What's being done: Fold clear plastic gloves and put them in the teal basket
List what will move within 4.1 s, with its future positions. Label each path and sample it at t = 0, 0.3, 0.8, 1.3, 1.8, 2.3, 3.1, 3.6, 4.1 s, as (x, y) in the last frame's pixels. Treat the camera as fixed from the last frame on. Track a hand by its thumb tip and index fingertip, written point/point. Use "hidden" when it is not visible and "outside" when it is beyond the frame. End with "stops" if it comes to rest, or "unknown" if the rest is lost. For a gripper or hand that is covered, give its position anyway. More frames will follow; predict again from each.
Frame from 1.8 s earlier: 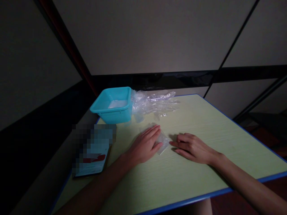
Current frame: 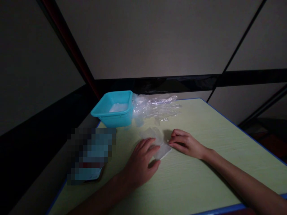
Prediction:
left hand: (157, 160)/(161, 149) (154, 160)/(164, 155) (161, 185)/(172, 158) (165, 198)/(176, 163) (166, 199)/(177, 164) (166, 201)/(177, 165) (166, 202)/(176, 167) stops
right hand: (170, 145)/(169, 146) (172, 143)/(170, 145) (172, 144)/(165, 140) (172, 144)/(165, 135) (171, 143)/(164, 134) (171, 143)/(164, 134) (165, 162)/(153, 144) (160, 141)/(152, 129) (154, 155)/(143, 141)

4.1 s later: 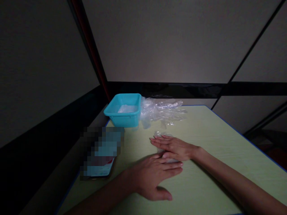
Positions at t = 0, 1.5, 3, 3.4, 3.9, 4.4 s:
left hand: (174, 203)/(185, 170) outside/(189, 179) (160, 161)/(161, 148) (160, 163)/(161, 149) (161, 163)/(162, 153) (157, 158)/(164, 151)
right hand: (162, 157)/(151, 143) (159, 146)/(152, 131) (180, 164)/(185, 166) (179, 162)/(182, 166) (179, 162)/(179, 163) (181, 154)/(177, 155)

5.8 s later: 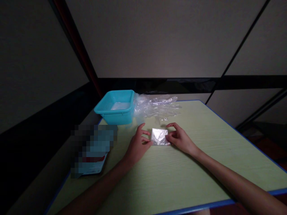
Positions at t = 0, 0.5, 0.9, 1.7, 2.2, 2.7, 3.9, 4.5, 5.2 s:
left hand: (151, 142)/(146, 124) (151, 141)/(144, 123) (150, 141)/(145, 125) (157, 157)/(156, 136) (156, 157)/(155, 135) (146, 144)/(149, 140) (144, 151)/(152, 142) (144, 150)/(148, 147) (152, 145)/(155, 139)
right hand: (166, 137)/(167, 129) (159, 151)/(156, 131) unknown

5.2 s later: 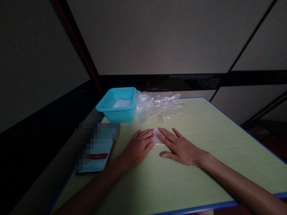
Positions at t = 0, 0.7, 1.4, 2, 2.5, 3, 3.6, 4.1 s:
folded clear plastic glove: (158, 137) (159, 137) (161, 138) (161, 138) (161, 137) (163, 136) (164, 139) (160, 141)
left hand: (155, 143)/(158, 137) (155, 144)/(156, 137) (154, 144)/(156, 134) (156, 147)/(158, 134) (153, 143)/(156, 141) (155, 138)/(151, 140) (158, 140)/(154, 141) (153, 134)/(152, 140)
right hand: (163, 158)/(157, 135) (164, 158)/(158, 135) (170, 148)/(166, 144) (168, 147)/(165, 148) (170, 138)/(165, 135) (171, 136)/(173, 126) (167, 137)/(169, 124) (165, 142)/(161, 126)

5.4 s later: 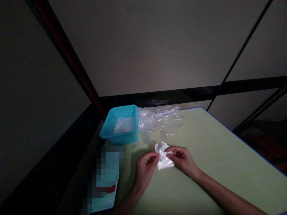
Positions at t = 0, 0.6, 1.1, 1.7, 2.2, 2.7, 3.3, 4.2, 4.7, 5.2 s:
left hand: (160, 157)/(160, 156) (159, 159)/(160, 152) (160, 159)/(160, 150) (160, 162)/(160, 150) (161, 161)/(158, 147) (160, 162)/(158, 148) (161, 162)/(158, 147) (160, 161)/(159, 150) (160, 160)/(158, 148) (161, 160)/(156, 145)
right hand: (166, 156)/(165, 153) (166, 161)/(162, 151) (165, 162)/(161, 151) (167, 163)/(162, 150) (167, 163)/(162, 147) (166, 162)/(162, 146) (167, 160)/(163, 151) (167, 159)/(162, 149) stops

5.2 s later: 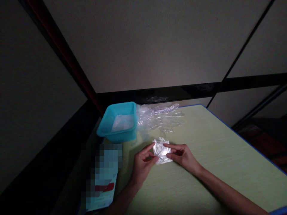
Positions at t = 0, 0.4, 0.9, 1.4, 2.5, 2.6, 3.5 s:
folded clear plastic glove: (162, 151) (163, 148) (164, 146) (164, 146) (142, 115) (133, 114) (119, 128)
left hand: (160, 157)/(155, 143) (159, 155)/(150, 140) (158, 156)/(152, 143) (158, 157)/(153, 145) (128, 152)/(128, 137) (130, 153)/(128, 140) (131, 155)/(129, 141)
right hand: (166, 157)/(161, 146) (167, 154)/(163, 143) (170, 147)/(166, 142) (169, 151)/(166, 143) (145, 115)/(145, 109) (137, 113)/(136, 109) (125, 121)/(115, 122)

